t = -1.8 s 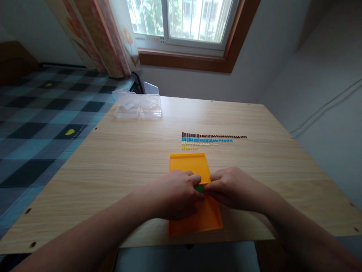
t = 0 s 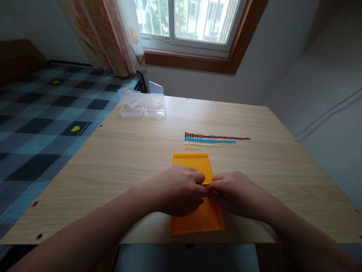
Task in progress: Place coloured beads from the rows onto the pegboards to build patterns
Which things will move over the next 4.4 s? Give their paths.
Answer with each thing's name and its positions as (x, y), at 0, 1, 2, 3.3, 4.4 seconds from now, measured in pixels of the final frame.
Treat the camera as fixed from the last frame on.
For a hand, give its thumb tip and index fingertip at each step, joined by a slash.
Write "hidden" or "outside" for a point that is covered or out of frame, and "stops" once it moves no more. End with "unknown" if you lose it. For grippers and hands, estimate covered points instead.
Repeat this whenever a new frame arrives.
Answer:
left hand: (198, 200)/(195, 200) (187, 179)/(181, 182) (187, 186)/(181, 184) stops

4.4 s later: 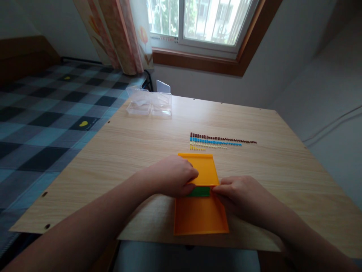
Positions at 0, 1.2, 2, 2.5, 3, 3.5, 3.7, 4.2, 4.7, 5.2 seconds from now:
left hand: (191, 186)/(185, 185) (191, 185)/(185, 185) (195, 189)/(187, 192) stops
right hand: (222, 197)/(217, 203) (219, 196)/(216, 203) (222, 197)/(212, 193) (219, 192)/(211, 188) (219, 194)/(211, 192) (219, 193)/(213, 190) (218, 192)/(211, 189) (218, 192)/(212, 189) stops

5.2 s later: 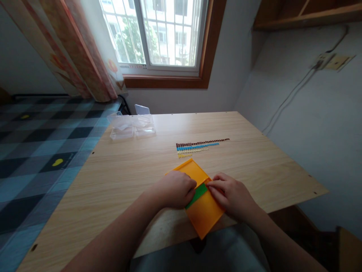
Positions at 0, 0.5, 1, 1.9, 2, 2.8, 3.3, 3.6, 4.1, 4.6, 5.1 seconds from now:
orange hinged plastic case: (196, 195) (196, 194) (197, 195) (197, 191) (198, 192) (206, 192) (209, 189) stops
left hand: (193, 192)/(188, 196) (191, 191)/(188, 194) (176, 168)/(172, 169) (187, 163)/(191, 160) (189, 165)/(193, 165) (199, 199)/(206, 191) (203, 206)/(208, 197) (202, 207)/(211, 187) (199, 208)/(208, 179) stops
right hand: (213, 188)/(207, 189) (220, 173)/(216, 174) (220, 222)/(210, 202) (213, 211)/(211, 204) (213, 211)/(213, 206) (221, 196)/(208, 171) (219, 204)/(208, 170) (217, 205)/(209, 168) stops

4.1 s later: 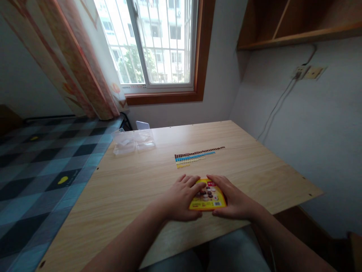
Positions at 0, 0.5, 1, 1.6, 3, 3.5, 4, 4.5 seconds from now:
orange hinged plastic case: (206, 196) (206, 195) (206, 196) (206, 196) (247, 168) (251, 148) (243, 136) (241, 134)
left hand: (199, 217)/(206, 187) (199, 215)/(207, 186) (200, 215)/(208, 187) (204, 211)/(208, 187) (190, 176)/(190, 180) (192, 181)/(192, 186) stops
right hand: (215, 213)/(207, 177) (214, 214)/(208, 177) (215, 214)/(207, 177) (216, 211)/(207, 180) (259, 178)/(254, 173) (249, 154)/(248, 148) (241, 140)/(239, 134) (238, 137)/(251, 128)

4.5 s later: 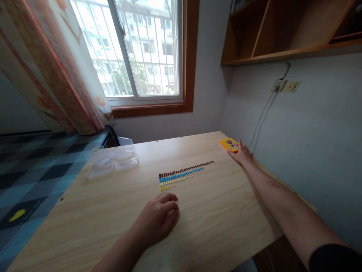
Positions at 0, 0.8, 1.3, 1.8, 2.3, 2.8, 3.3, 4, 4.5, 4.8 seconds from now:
clear hinged plastic box: (126, 159) (126, 159) (126, 159) (126, 159) (124, 161) (124, 163) (138, 181) (174, 222) (180, 221) (181, 227)
left hand: (176, 210)/(177, 216) (156, 191)/(159, 193) (133, 186)/(126, 176) (132, 178)/(129, 168) (132, 172)/(130, 163) (131, 172)/(133, 169) (147, 188)/(151, 186) (177, 249)/(181, 248) (186, 253)/(187, 250) (164, 214)/(160, 226)
right hand: (228, 150)/(240, 140) (228, 154)/(237, 144) (223, 163)/(229, 151) (223, 151)/(214, 162) (202, 161)/(203, 175) (202, 161)/(203, 174) (196, 167)/(199, 181) (183, 213)/(186, 198) (179, 210)/(180, 208) (179, 209)/(182, 209)

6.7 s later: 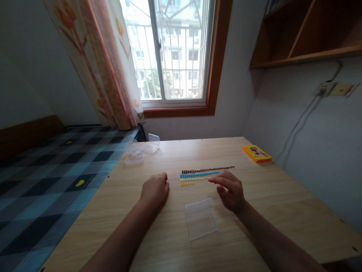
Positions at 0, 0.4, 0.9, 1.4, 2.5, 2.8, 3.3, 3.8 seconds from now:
short stack of brown beads: (177, 177) (176, 181) (194, 203) hidden (192, 226) (187, 227) stops
left hand: (166, 182)/(166, 182) (175, 184)/(174, 179) (193, 213)/(194, 207) (192, 218)/(190, 204) (188, 204)/(187, 207) (188, 210)/(181, 220) (187, 216)/(182, 224) (189, 216)/(184, 223)
right hand: (218, 186)/(209, 182) (210, 189)/(206, 186) (200, 215)/(193, 213) (207, 225)/(203, 229) (199, 228)/(198, 238) (196, 231)/(198, 238) stops

